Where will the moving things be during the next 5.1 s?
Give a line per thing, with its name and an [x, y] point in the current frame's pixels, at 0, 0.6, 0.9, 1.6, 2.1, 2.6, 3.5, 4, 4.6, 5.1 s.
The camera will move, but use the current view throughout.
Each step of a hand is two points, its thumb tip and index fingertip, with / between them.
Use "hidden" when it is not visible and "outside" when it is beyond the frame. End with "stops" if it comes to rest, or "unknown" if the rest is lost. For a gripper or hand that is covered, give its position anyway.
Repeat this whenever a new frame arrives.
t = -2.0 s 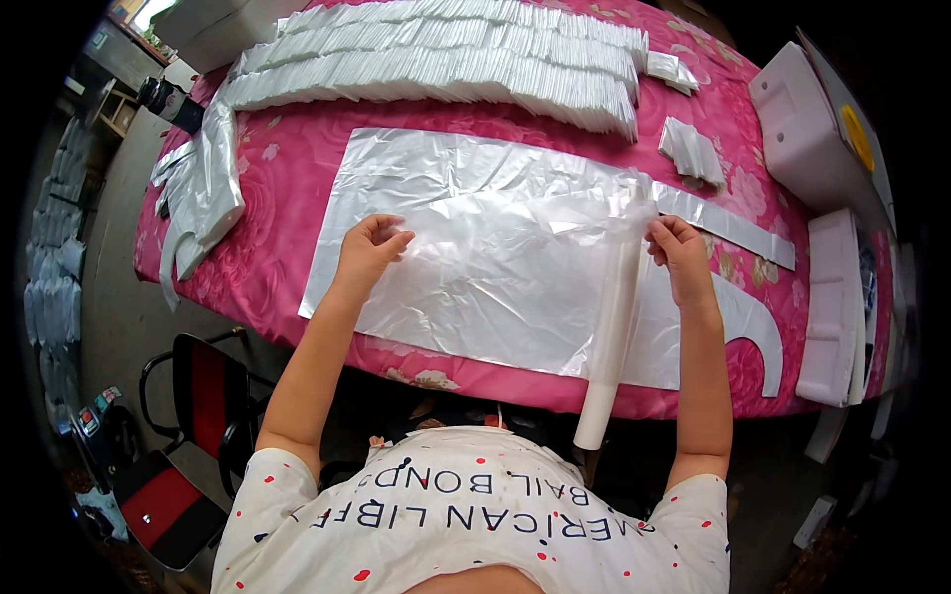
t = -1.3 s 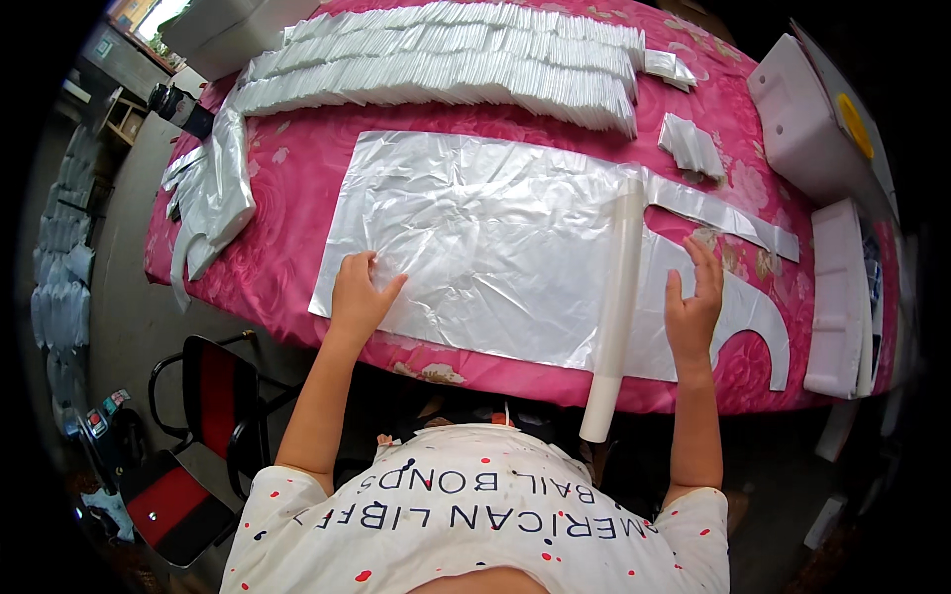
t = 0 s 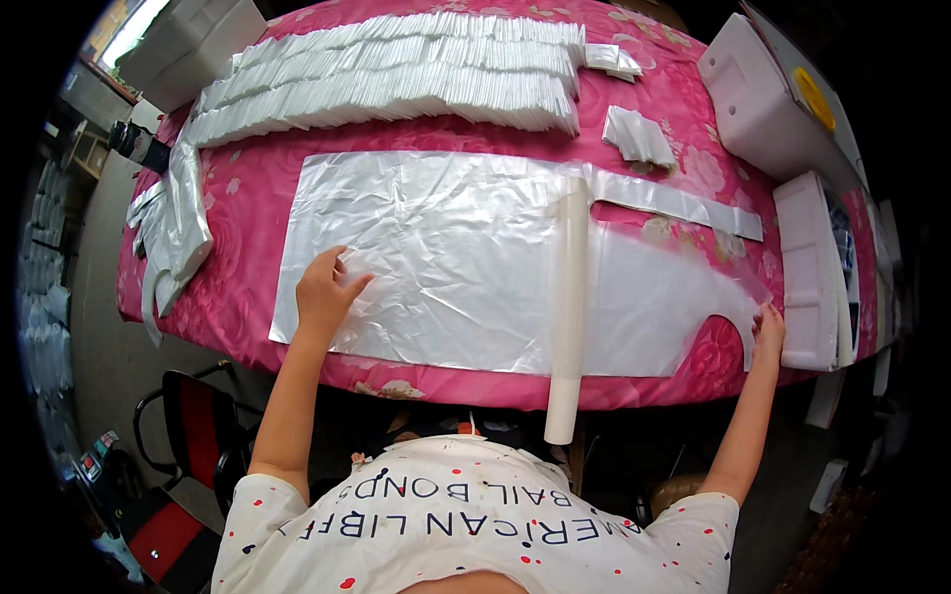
cream plastic tube: [569, 309] [564, 308] [561, 307] [375, 283] [311, 263] [355, 281] [442, 343] [438, 353] [453, 358] [492, 311]
thin white plastic apron: [498, 267] [506, 266] [505, 265] [364, 266] [307, 244] [350, 241] [458, 316] [460, 321] [509, 266] [494, 273]
left hand: [361, 275]/[343, 251] [541, 324]/[545, 279] [537, 329]/[541, 279] [300, 333]/[294, 301] [329, 377]/[283, 344] [300, 397]/[377, 380] [404, 403]/[417, 405] [398, 421]/[413, 412] [393, 370]/[407, 341] [481, 407]/[489, 343]
right hand: [760, 299]/[761, 298] [556, 394]/[593, 347] [559, 378]/[587, 322] [388, 318]/[366, 285] [282, 294]/[272, 251] [335, 246]/[332, 225] [525, 221]/[523, 226] [534, 227]/[536, 235] [563, 191]/[564, 199] [527, 187]/[528, 186]

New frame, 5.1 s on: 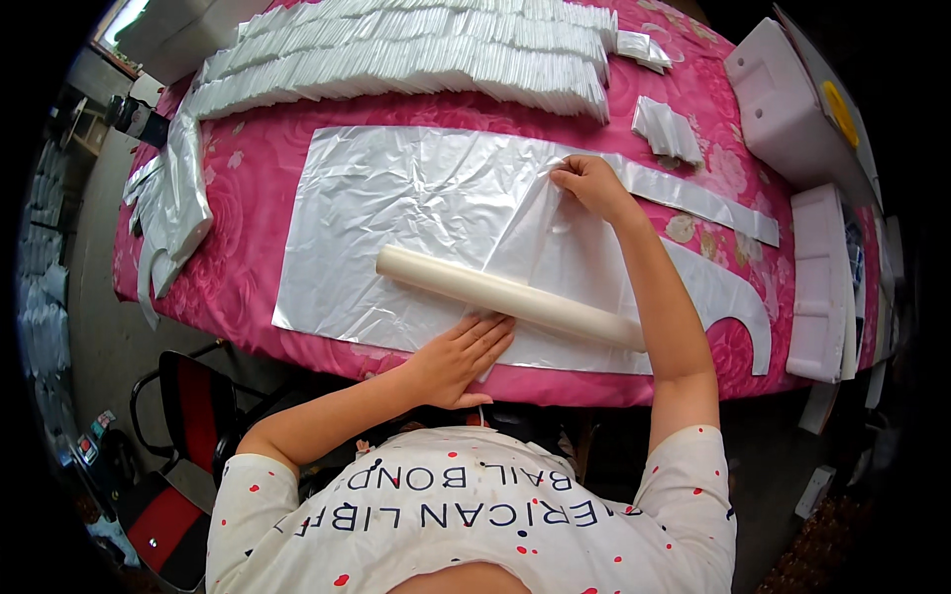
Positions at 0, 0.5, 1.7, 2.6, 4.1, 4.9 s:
cream plastic tube: [513, 300] [519, 294] [539, 184] stops
thin white plastic apron: [517, 260] [510, 264] [510, 298] [518, 264] [513, 292] [512, 267]
left hand: [496, 400]/[508, 334] [502, 410]/[511, 345] [481, 413]/[496, 365] [510, 328]/[515, 277] [488, 326]/[496, 283] [532, 310]/[518, 239]
right hand: [556, 172]/[555, 171] [540, 318]/[524, 277] [530, 326]/[509, 305] [531, 272]/[533, 286] [532, 303]/[523, 294] [525, 267]/[534, 284]

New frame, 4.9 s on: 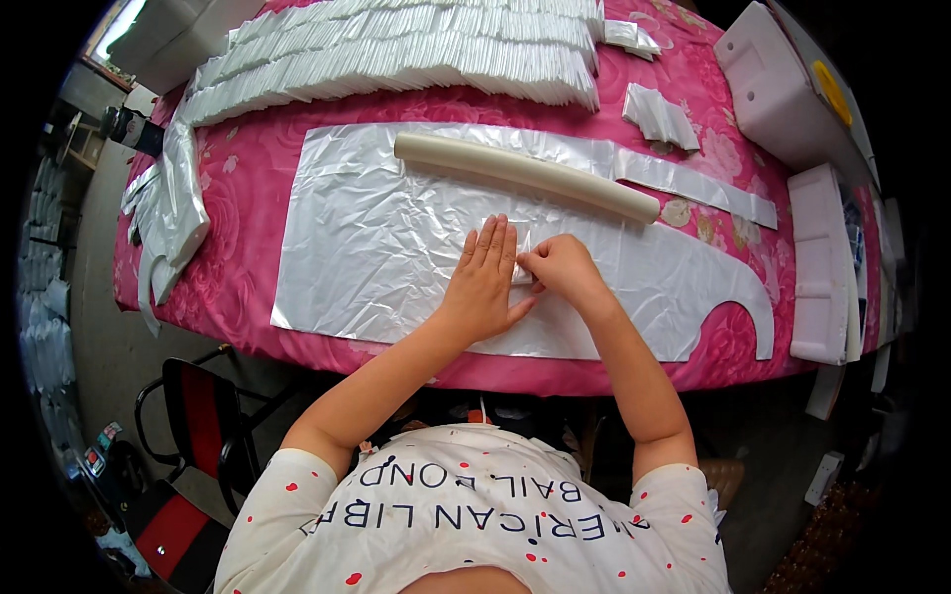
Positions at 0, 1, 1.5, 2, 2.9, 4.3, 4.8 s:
cream plastic tube: [530, 171] [530, 171] [530, 171] [530, 171] [562, 268] [575, 273] [583, 279]
thin white plastic apron: [508, 258] [444, 314] [530, 280] [691, 134] stops
thin white plastic apron: [468, 241] [468, 241] [468, 241] [468, 241] [468, 241] [468, 241] [542, 244]
left hand: [530, 301]/[513, 229] [408, 393]/[422, 390] [428, 385]/[427, 358] [439, 377]/[441, 350] [570, 339]/[579, 276] [477, 265]/[496, 235] [562, 303]/[568, 252]
right hand: [522, 258]/[531, 274] [406, 337]/[409, 285] [550, 275]/[554, 267] [687, 132]/[701, 125] [693, 293]/[707, 264] [555, 398]/[572, 403] [570, 384]/[588, 400]

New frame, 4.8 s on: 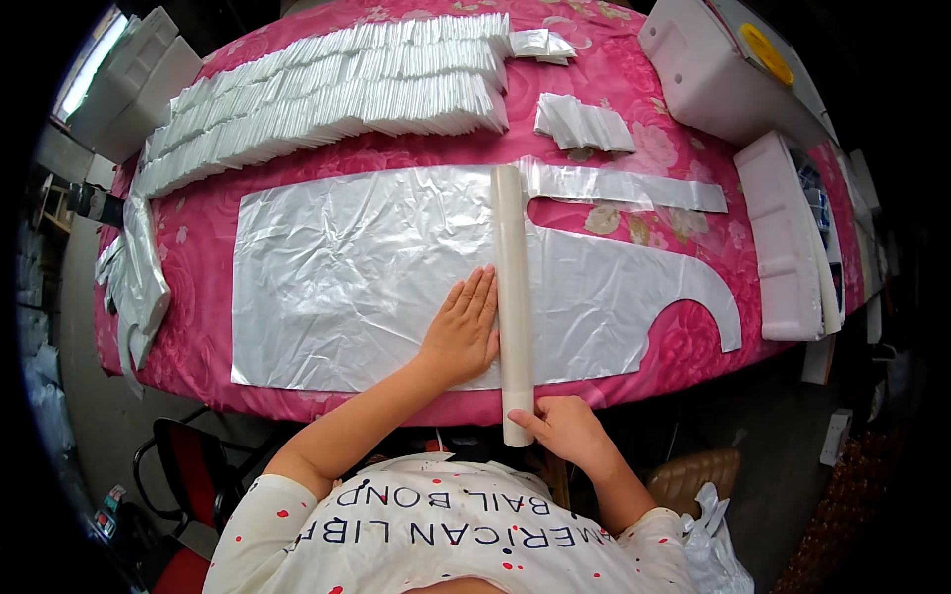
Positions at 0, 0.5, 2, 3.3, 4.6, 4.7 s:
cream plastic tube: [514, 303] [510, 301] [507, 299] [279, 298] [381, 364] [381, 365]
thin white plastic apron: [464, 276] [467, 274] [450, 280] [262, 273] [386, 339] [385, 339]
left hand: [495, 331]/[494, 279] [492, 334]/[491, 279] [441, 191]/[463, 201] [290, 427]/[306, 393] [364, 432]/[355, 422] [363, 432]/[355, 422]
right hand: [510, 411]/[539, 422] [561, 171]/[533, 178] [519, 342]/[512, 287] [241, 273]/[269, 241] [442, 236]/[444, 240] [439, 240]/[442, 245]

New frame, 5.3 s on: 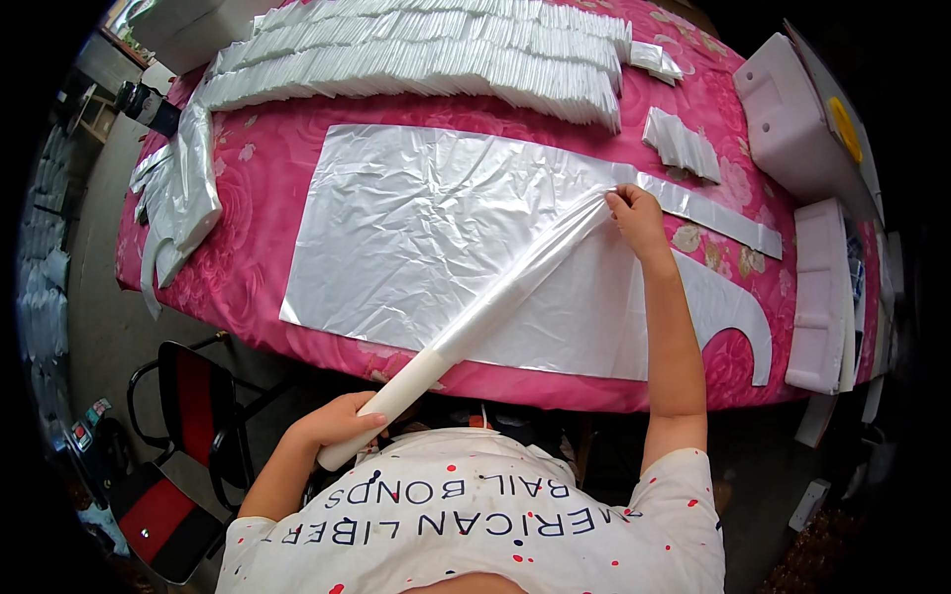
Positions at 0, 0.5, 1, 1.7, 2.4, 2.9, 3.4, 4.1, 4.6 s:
cream plastic tube: [434, 362] [464, 371] [504, 293] [584, 253] [531, 240] [537, 200] stops
thin white plastic apron: [522, 278] [535, 268] [525, 262] [514, 273] [504, 283] [510, 295] [505, 311] [514, 267] [515, 267]
left hand: [389, 422]/[392, 416] [402, 393]/[413, 356] [484, 399]/[506, 345] [491, 414]/[514, 356] [488, 393]/[513, 365] [472, 400]/[495, 381] [479, 406]/[498, 308] [509, 339]/[513, 283] [498, 313]/[506, 269]
right hand: [607, 194]/[605, 197] [615, 190]/[613, 192] [571, 183]/[570, 184] [601, 285]/[609, 247] [552, 259]/[546, 221] [532, 332]/[503, 312] [526, 333]/[506, 316] [522, 277]/[528, 295] [526, 298]/[518, 261]

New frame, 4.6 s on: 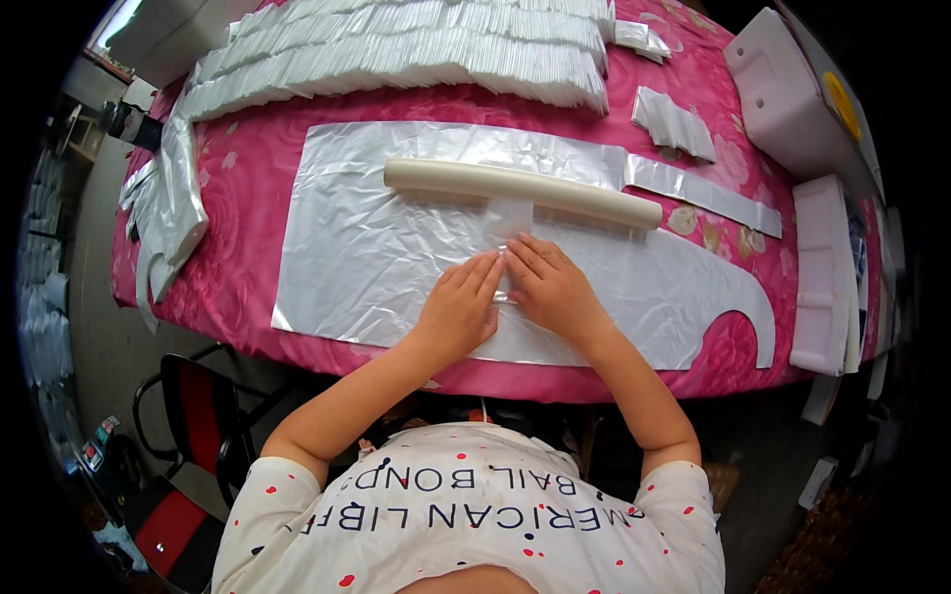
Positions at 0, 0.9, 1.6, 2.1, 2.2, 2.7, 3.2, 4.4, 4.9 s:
cream plastic tube: [526, 189] [526, 189] [526, 189] [526, 189] [526, 189] [526, 189] [526, 189] [513, 208] [549, 279]
thin white plastic apron: [507, 258] [505, 293] [502, 256] [506, 256] [506, 257] [515, 252] [428, 358] [704, 136] [704, 136]
left hand: [493, 307]/[498, 261] [477, 322]/[493, 292] [494, 291]/[494, 240] [533, 314]/[505, 228] [532, 313]/[505, 227] [445, 333]/[455, 321] [410, 378]/[415, 375] [478, 353]/[478, 301] [570, 350]/[570, 290]
right hand: [520, 290]/[510, 253] [531, 304]/[523, 292] [521, 256]/[532, 282] [517, 277]/[530, 286] [518, 286]/[534, 285] [482, 254]/[490, 219] [398, 398]/[390, 360] [588, 270]/[600, 240] [661, 291]/[671, 264]

